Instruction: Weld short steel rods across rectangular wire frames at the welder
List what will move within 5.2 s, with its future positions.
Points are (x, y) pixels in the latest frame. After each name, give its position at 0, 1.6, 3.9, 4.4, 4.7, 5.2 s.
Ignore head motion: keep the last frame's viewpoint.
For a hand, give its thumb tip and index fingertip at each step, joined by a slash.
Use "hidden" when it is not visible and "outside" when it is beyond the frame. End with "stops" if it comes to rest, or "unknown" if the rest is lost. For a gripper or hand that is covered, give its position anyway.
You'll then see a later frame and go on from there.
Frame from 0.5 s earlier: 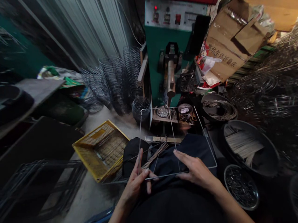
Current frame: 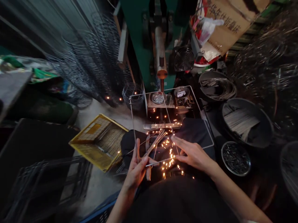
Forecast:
rectangular wire frame: (169, 126) (155, 74) (167, 106) (166, 107) (165, 107) (165, 110)
short steel rod: (170, 124) (154, 73) hidden hidden hidden hidden
left hand: (148, 156)/(138, 139) (138, 94)/(130, 87) (156, 115)/(155, 116) (155, 116)/(154, 115) (155, 115)/(153, 115) (155, 114)/(156, 119)
right hand: (177, 156)/(170, 136) (157, 82)/(161, 83) unknown

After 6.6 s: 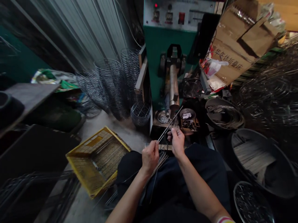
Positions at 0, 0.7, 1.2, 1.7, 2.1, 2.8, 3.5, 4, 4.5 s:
rectangular wire frame: (166, 131) (166, 130) (167, 128) (165, 129) (164, 129) (167, 127) (168, 129) (95, 169) (78, 170)
small metal pin: (172, 127) (172, 126) (172, 124) (171, 122) (171, 122) (176, 119) hidden hidden hidden
left hand: (157, 143)/(160, 145) (158, 143)/(160, 144) (159, 141)/(161, 142) (158, 140)/(160, 143) (158, 138)/(160, 141) (159, 128)/(158, 132) (158, 124)/(156, 128) (70, 166)/(75, 164) (64, 176)/(70, 175)
right hand: (173, 128)/(171, 132) (172, 126)/(171, 131) (173, 125)/(172, 129) (172, 124)/(172, 128) (171, 123)/(172, 127) (176, 120)/(177, 124) (172, 129)/(172, 134) (159, 170)/(159, 170) (161, 170)/(162, 170)

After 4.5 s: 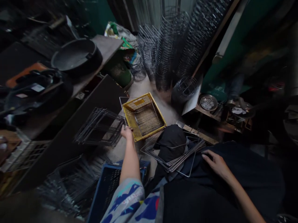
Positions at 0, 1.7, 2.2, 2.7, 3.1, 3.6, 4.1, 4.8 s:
rectangular wire frame: hidden (211, 135) (240, 148) (237, 171) (210, 164) (228, 164) (244, 170) (246, 168)
short steel rod: hidden hidden hidden outside outside (274, 177) (243, 164) (244, 161)
left hand: (128, 122)/(129, 122) (202, 128)/(196, 126) (221, 137)/(219, 138) (208, 173)/(198, 154) (185, 181)/(172, 154) (192, 178)/(180, 151) (205, 183)/(189, 154) (205, 184)/(189, 155)

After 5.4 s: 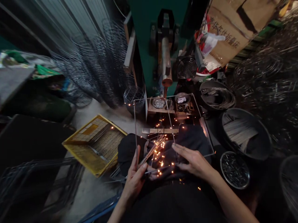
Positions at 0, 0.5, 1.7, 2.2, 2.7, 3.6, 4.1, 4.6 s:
rectangular wire frame: (171, 131) (161, 82) (166, 129) (160, 118) (155, 110) (153, 101) (158, 108) (166, 115)
short steel rod: (171, 128) (161, 81) (170, 134) (162, 123) (155, 112) (160, 117) hidden hidden
small metal pin: hidden hidden hidden hidden hidden (240, 160) (216, 128) (172, 110)
left hand: (147, 162)/(138, 147) (143, 103)/(136, 94) (118, 112)/(130, 110) unknown
right hand: (179, 162)/(172, 145) (169, 104)/(168, 93) (200, 131)/(196, 127) (228, 154)/(230, 155) (225, 161)/(225, 160) (239, 162)/(238, 162) (219, 129)/(217, 128) (172, 109)/(171, 113)

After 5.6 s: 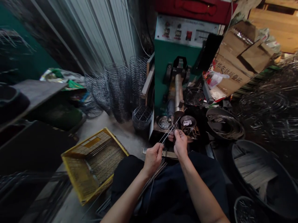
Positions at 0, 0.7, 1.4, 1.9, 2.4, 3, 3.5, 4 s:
rectangular wire frame: (168, 134) (170, 131) (163, 145) (85, 162) (15, 214) (15, 214) (15, 214) hidden
rectangular wire frame: hidden hidden hidden hidden hidden hidden (133, 195) (111, 162)
left hand: (163, 145)/(164, 152) (162, 140)/(163, 145) (160, 139)/(158, 144) (39, 187)/(51, 181) (86, 179)/(87, 183) (131, 213)/(128, 212) (110, 219)/(120, 205) (84, 185)/(83, 184)
right hand: (175, 129)/(174, 133) (177, 127)/(177, 132) (171, 142)/(172, 147) (161, 173)/(163, 176) (173, 169)/(175, 170) (174, 175)/(170, 173) outside/(147, 200) (144, 211)/(142, 206)

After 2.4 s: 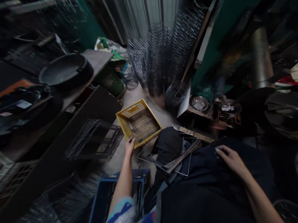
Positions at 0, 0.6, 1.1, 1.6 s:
rectangular wire frame: hidden hidden (174, 156) (159, 127)
left hand: (137, 134)/(137, 136) (175, 168)/(171, 166) (156, 165)/(162, 159) (143, 138)/(141, 137)
right hand: (215, 148)/(214, 150) (214, 154)/(209, 151) (191, 183)/(187, 164) (186, 171)/(184, 166)

